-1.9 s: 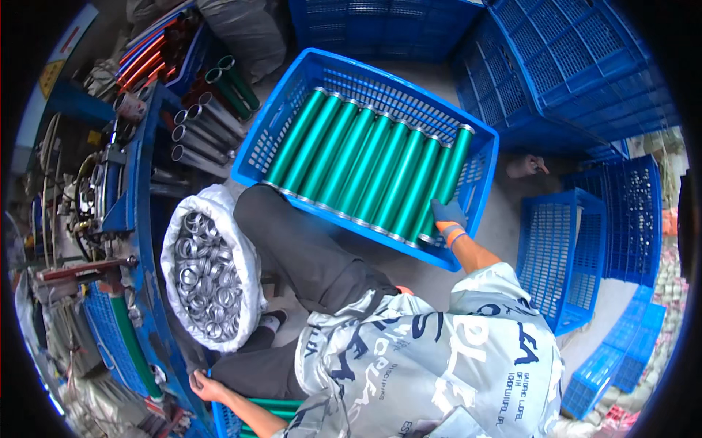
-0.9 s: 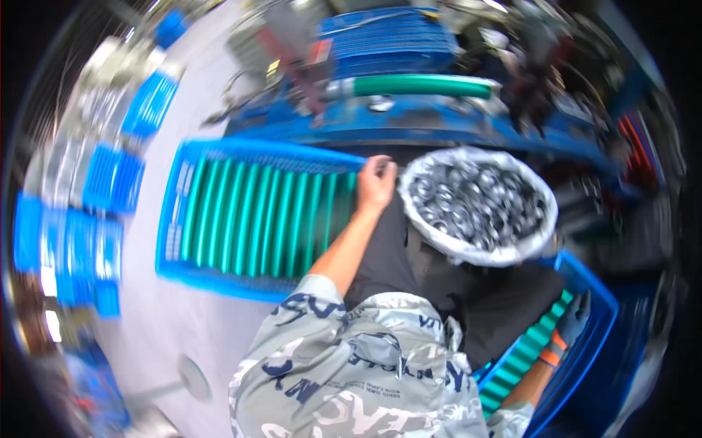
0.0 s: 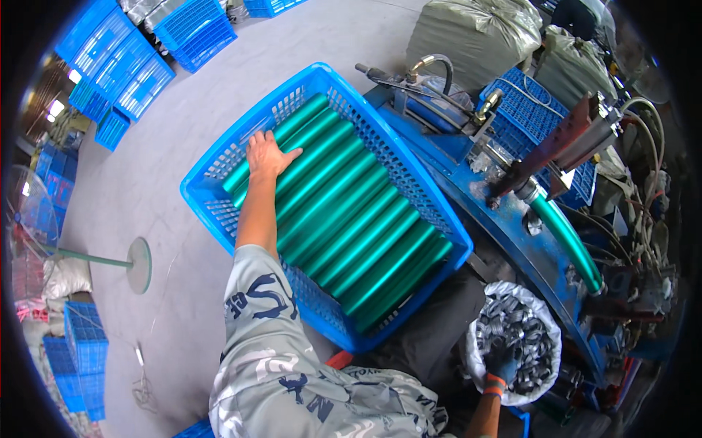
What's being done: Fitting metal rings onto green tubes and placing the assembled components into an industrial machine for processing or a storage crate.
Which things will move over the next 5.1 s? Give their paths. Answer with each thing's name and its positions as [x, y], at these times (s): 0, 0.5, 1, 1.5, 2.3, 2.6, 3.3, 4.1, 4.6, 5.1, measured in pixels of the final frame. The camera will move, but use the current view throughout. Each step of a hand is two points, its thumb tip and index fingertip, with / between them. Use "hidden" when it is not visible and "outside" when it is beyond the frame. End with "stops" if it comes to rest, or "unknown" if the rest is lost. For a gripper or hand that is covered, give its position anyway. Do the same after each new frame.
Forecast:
green tube: [569, 241] [569, 241] [569, 241] [569, 241] [569, 241] [569, 241] [569, 241] [569, 241] [567, 240] [652, 361]
green tube: [285, 155] [306, 189] [347, 237] [491, 366] [486, 379] [482, 376] [487, 354] [480, 342] [461, 299] [552, 262]
metal ring: hidden hidden hidden hidden [521, 391] [518, 390] [438, 300] [430, 283] [389, 264] [494, 188]
metal ring: hidden hidden hidden hidden hidden hidden [515, 388] [511, 383] [526, 343] [587, 317]
left hand: [299, 152]/[270, 133] [330, 203]/[297, 173] [355, 255]/[339, 230] [468, 379]/[485, 349] [468, 385]/[495, 372] [468, 381]/[497, 369] [483, 352]/[495, 342] [482, 349]/[490, 336] [455, 307]/[467, 300] [562, 270]/[555, 257]
right hand: [492, 354]/[503, 342] [497, 348]/[508, 346] [494, 350]/[504, 345] [527, 375]/[524, 361] [519, 415]/[538, 383] [515, 410]/[537, 383] [531, 416]/[537, 386] [517, 400]/[532, 379] [578, 271]/[596, 259] [610, 391]/[630, 378]

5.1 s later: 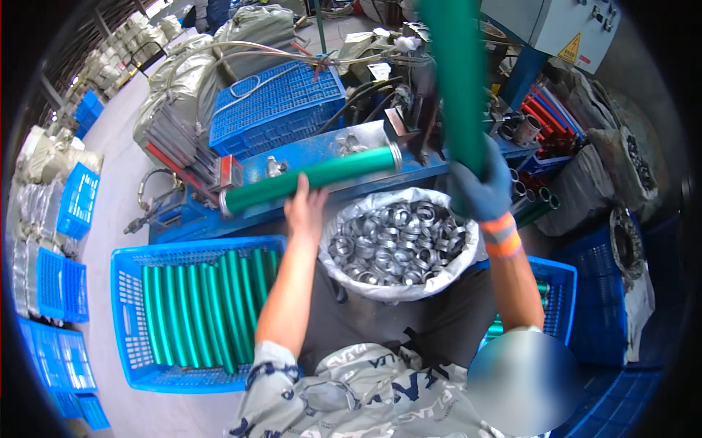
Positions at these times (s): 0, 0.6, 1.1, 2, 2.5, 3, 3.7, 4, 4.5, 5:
green tube: [461, 88] [577, 254] [539, 323] [523, 296] [527, 294] [526, 293] [521, 298] stops
green tube: [310, 178] [309, 150] stops
green tube: hidden hidden hidden [250, 315] [257, 312] [255, 314] [237, 294] [288, 284] [319, 305] [311, 304]
metal ring: [224, 203] [237, 174] stops
metal ring: [396, 158] [381, 132] stops
metal ring: hidden hidden hidden hidden hidden hidden hidden hidden [401, 271] [384, 264]
left hand: [301, 180]/[301, 176] [304, 144]/[306, 150] [231, 234]/[227, 232] [263, 305]/[239, 302] [268, 308]/[249, 305] [267, 311]/[254, 311] [255, 310]/[231, 299] [295, 316]/[270, 290] [306, 324]/[308, 293] [302, 322]/[301, 291]
right hand: [450, 170]/[461, 130] [546, 302]/[550, 285] [531, 326]/[532, 331] [511, 286]/[510, 296] [514, 285]/[513, 295] [515, 284]/[518, 302] [388, 251]/[390, 237] [386, 260]/[396, 256] [412, 279]/[399, 262] [391, 271]/[386, 244]

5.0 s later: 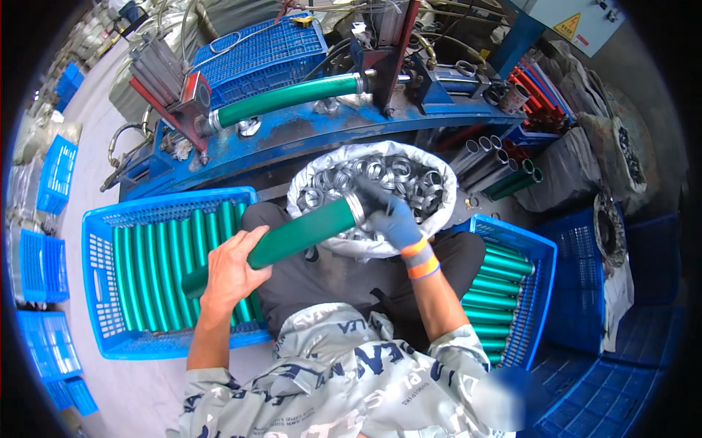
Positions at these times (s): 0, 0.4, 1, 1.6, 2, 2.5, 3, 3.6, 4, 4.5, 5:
green tube: [287, 95] [287, 95] [287, 95] [287, 95] [287, 95] [296, 90] [535, 95] [559, 243] [528, 317] [495, 289] [511, 283]
green tube: [276, 245] [223, 229] [267, 228] [255, 234] [240, 228] [242, 214] [285, 98] [288, 94] stops
green tube: hidden hidden hidden hidden hidden hidden hidden hidden hidden [208, 279] [241, 264]
metal ring: [215, 120] [215, 120] [215, 120] [215, 120] [215, 120] [225, 109] [347, 96] [610, 164] [584, 299] [543, 291] [549, 289]
metal ring: [360, 83] [360, 83] [360, 83] [360, 83] [360, 83] [369, 81] [445, 207] [487, 314] [470, 328] [443, 286] hidden
metal ring: [356, 208] [116, 188] [170, 246] [153, 258] [159, 259] [162, 245] [199, 125] [213, 117] [221, 116] stops
metal ring: hidden hidden [371, 207] [355, 214] [326, 198] [323, 180] [371, 79] stops
left hand: [267, 265]/[267, 230] [254, 244]/[236, 209] [227, 234]/[247, 221] [227, 240]/[238, 225] [215, 237]/[231, 221] [221, 224]/[235, 213] [281, 98]/[283, 100] [283, 87]/[289, 99] [287, 135]/[289, 136] [217, 250]/[197, 256] [246, 261]/[230, 255]
right hand: [364, 216]/[360, 188] [356, 217]/[359, 213] [388, 215]/[369, 203] [357, 232]/[358, 194] [335, 210]/[329, 176] [322, 85]/[316, 62] [508, 154]/[509, 120] [545, 278]/[543, 258] [517, 321]/[525, 319] [485, 287]/[487, 300] [482, 271]/[479, 280]

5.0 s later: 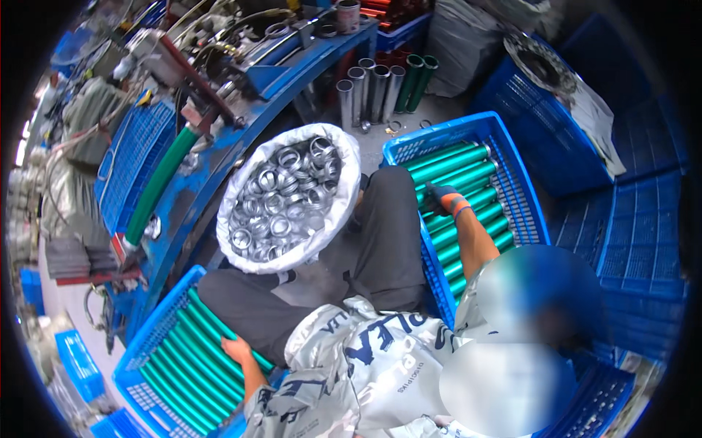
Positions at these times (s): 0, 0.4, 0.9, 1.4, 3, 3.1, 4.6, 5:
green tube: [455, 184] [441, 188] stops
green tube: [230, 337] [224, 331] [194, 348] [207, 309] [183, 308] [174, 315] [178, 321] [163, 307]
metal ring: [194, 129] [194, 129] [194, 129] [194, 129] [194, 129] [194, 129] [194, 129] [179, 133]
metal ring: hidden hidden hidden [251, 228] [177, 237] [150, 246] [165, 379] [157, 369]
metal ring: hidden hidden hidden hidden hidden hidden [192, 262] [168, 247]
left hand: [232, 332]/[218, 337] [230, 341]/[219, 351] [217, 348]/[205, 351] [212, 331]/[192, 309] [212, 335]/[187, 318] [208, 337]/[184, 320] [169, 341]/[176, 319] [158, 334]/[165, 314]
right hand: [422, 192]/[426, 201] [275, 188]/[274, 169] [254, 209]/[259, 193] [262, 208]/[244, 204] [253, 227]/[249, 218] [257, 232]/[254, 223] [186, 214]/[177, 200] [167, 165]/[152, 153]

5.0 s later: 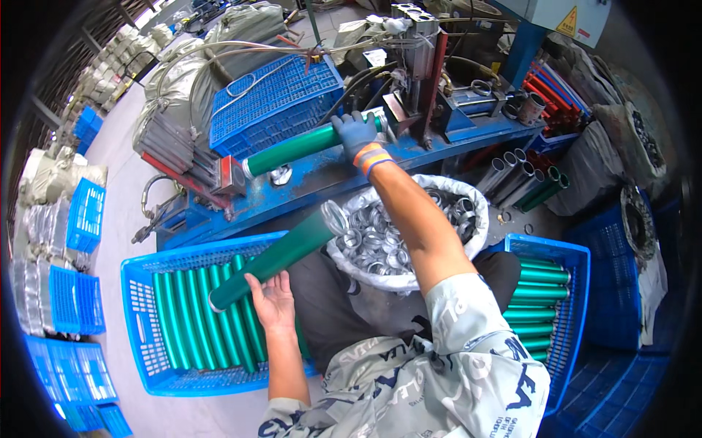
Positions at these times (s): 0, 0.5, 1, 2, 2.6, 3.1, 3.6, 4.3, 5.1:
green tube: [310, 143] [499, 135] [569, 238] [533, 312] [532, 303] stops
green tube: [274, 260] [312, 158] [310, 144] stops
green tube: hidden hidden hidden [270, 314] [275, 313] [273, 315] [292, 270] [324, 303] [330, 298]
metal ring: [247, 168] [501, 26] [603, 159] [573, 308] [570, 306] [567, 303] [567, 303] hidden hidden
metal ring: [380, 122] [483, 242] [508, 322] hidden hidden hidden hidden hidden hidden
metal ring: [214, 302] [229, 190] [239, 175] stops
metal ring: [335, 218] [395, 133] [382, 125] [376, 123] stops
metal ring: hidden hidden hidden hidden hidden hidden [425, 255] [400, 268] [392, 265]
left hand: [248, 277]/[263, 263] [299, 160]/[306, 159] [299, 138]/[308, 147] [267, 302]/[245, 303] [297, 309]/[290, 302] [290, 309]/[281, 307] [305, 299]/[286, 278] [311, 323]/[311, 294] [323, 317]/[318, 289]
right hand: [344, 138]/[336, 117] [493, 202]/[503, 165] [545, 289]/[545, 269] [492, 313]/[501, 307] [446, 242]/[453, 227] [423, 242]/[424, 242] [446, 256]/[419, 249] [407, 286]/[395, 248] [397, 287]/[395, 230]

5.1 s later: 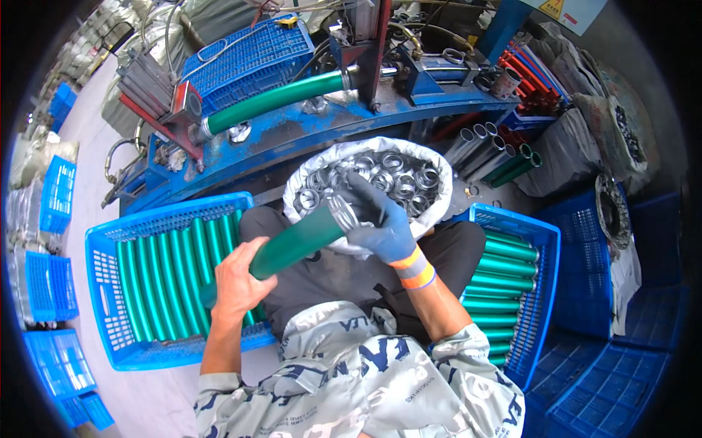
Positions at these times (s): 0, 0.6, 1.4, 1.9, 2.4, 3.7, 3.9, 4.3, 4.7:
green tube: [280, 252] [273, 266] [289, 258] [293, 252] [265, 248] [247, 244] [246, 244] [243, 243] [237, 240]
metal ring: [342, 215] [353, 237] [350, 221] [340, 216] [270, 175] [145, 274] [147, 273] [150, 272] [157, 274]
metal ring: hidden hidden hidden hidden hidden [352, 215] [345, 214] [335, 214] [313, 206]
left hand: [271, 272]/[267, 241] [261, 285]/[262, 252] [280, 283]/[275, 252] [284, 281]/[274, 250] [278, 301]/[282, 253] [215, 254]/[232, 233] unknown
right hand: [345, 238]/[349, 179] [360, 269]/[343, 210] [358, 251]/[355, 170] [348, 234]/[338, 186] [408, 184]/[414, 169] [354, 231]/[349, 195] [349, 230]/[342, 195] [340, 233]/[335, 195] [324, 217]/[318, 188]

